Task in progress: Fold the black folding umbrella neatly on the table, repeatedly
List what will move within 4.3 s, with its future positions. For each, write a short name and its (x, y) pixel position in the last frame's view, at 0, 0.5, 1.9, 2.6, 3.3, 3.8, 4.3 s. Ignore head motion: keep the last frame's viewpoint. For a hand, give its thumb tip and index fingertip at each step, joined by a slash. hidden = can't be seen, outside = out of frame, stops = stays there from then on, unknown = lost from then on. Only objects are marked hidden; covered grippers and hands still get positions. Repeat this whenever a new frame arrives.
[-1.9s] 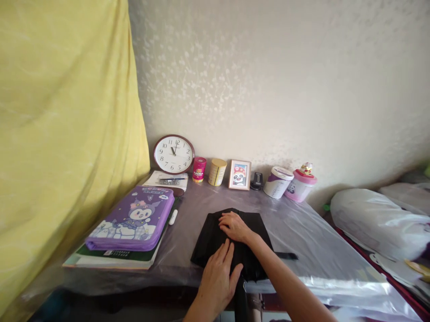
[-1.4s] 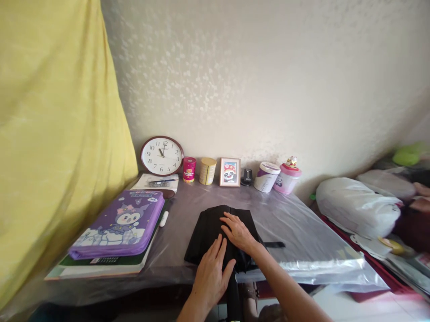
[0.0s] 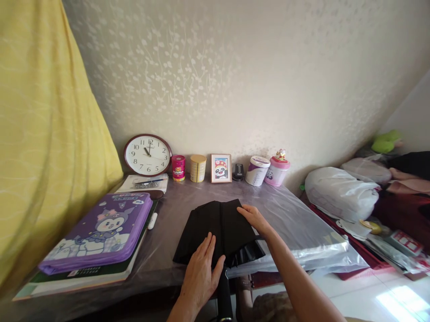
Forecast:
black folding umbrella: (221, 236) (217, 236) (213, 240) (214, 237) stops
right hand: (237, 208)/(239, 216) (219, 204)/(216, 207) (202, 224)/(197, 224) (198, 216)/(193, 217) (198, 205)/(196, 206) (195, 207)/(195, 207) (193, 205)/(193, 206)

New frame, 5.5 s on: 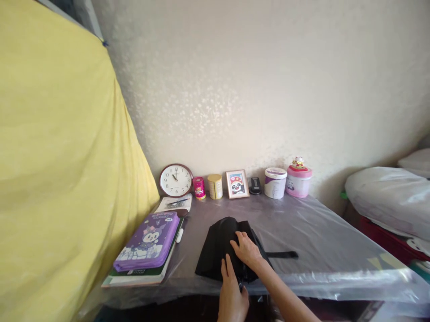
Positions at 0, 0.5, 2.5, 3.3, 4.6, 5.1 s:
black folding umbrella: (230, 250) (239, 252) (240, 252) (237, 257) stops
left hand: (240, 290)/(227, 256) (236, 287)/(227, 249) (234, 286)/(221, 256) (232, 289)/(222, 266) (231, 296)/(221, 265) (231, 296)/(220, 265)
right hand: (233, 241)/(236, 234) (253, 225)/(248, 226) (249, 227)/(252, 233) (219, 230)/(218, 235) (220, 234)/(216, 234) (216, 241)/(215, 243)

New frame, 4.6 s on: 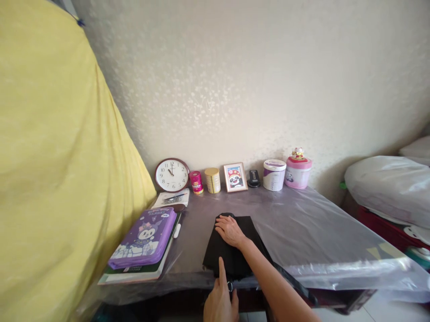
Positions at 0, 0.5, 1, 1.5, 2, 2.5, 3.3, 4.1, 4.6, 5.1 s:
left hand: (229, 290)/(219, 259) (229, 290)/(218, 260) (228, 291)/(220, 271) (233, 245)/(237, 243) (219, 228)/(220, 224) (216, 246)/(224, 238) (221, 251)/(224, 237) (220, 250)/(224, 242) (217, 255)/(224, 247) (204, 245)/(206, 239)
right hand: (217, 229)/(214, 228) (214, 236)/(213, 237) (204, 267)/(209, 271) unknown

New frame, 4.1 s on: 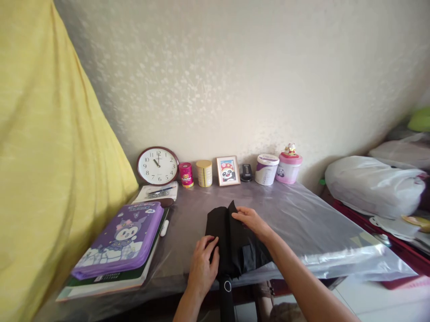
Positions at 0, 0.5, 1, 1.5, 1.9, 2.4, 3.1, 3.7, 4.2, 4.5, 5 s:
left hand: (217, 248)/(220, 238) (212, 253)/(220, 243) (199, 243)/(201, 237) (207, 244)/(217, 237) (213, 247)/(219, 240) (218, 255)/(220, 240) (217, 255)/(220, 241) stops
right hand: (231, 214)/(230, 216) (210, 224)/(209, 220) (207, 242)/(203, 239) (204, 273)/(202, 275) (210, 231)/(208, 238) (213, 219)/(210, 216) (252, 218)/(250, 218) (248, 219)/(247, 220) (242, 221)/(244, 225) (229, 215)/(229, 217) (213, 221)/(213, 218)

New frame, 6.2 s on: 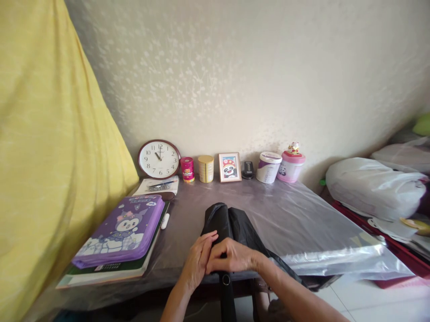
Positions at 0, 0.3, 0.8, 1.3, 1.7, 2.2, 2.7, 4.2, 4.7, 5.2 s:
left hand: (210, 239)/(219, 234) (220, 248)/(222, 236) (220, 250)/(222, 237) (219, 250)/(222, 237) (218, 250)/(222, 236) (218, 249)/(222, 237) (218, 249)/(222, 237) (217, 249)/(222, 239) (217, 249)/(221, 238) (212, 248)/(217, 242)
right hand: (210, 259)/(208, 266) (218, 220)/(213, 219) (215, 219)/(210, 219) (242, 211)/(237, 208) (238, 224)/(233, 224) (243, 242)/(242, 246) (252, 223)/(252, 227) (215, 216)/(216, 212) (212, 221)/(212, 215) (212, 224)/(209, 218)

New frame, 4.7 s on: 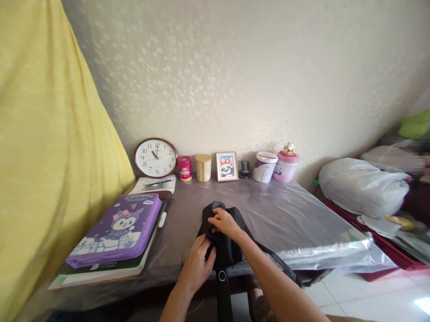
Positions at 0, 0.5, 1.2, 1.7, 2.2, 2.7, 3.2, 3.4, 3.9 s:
left hand: (215, 246)/(219, 236) (210, 246)/(215, 239) (209, 237)/(216, 236) (214, 243)/(220, 242) (214, 245)/(219, 243) (214, 245)/(219, 244) (214, 245)/(219, 244) (214, 245)/(219, 245) (216, 248)/(217, 244)
right hand: (209, 219)/(210, 213) (209, 222)/(206, 217) (205, 269)/(202, 267) (218, 213)/(213, 210) (234, 211)/(230, 207) (241, 220)/(240, 212) (236, 217)/(236, 218) (235, 217)/(236, 219) (232, 215)/(230, 217)

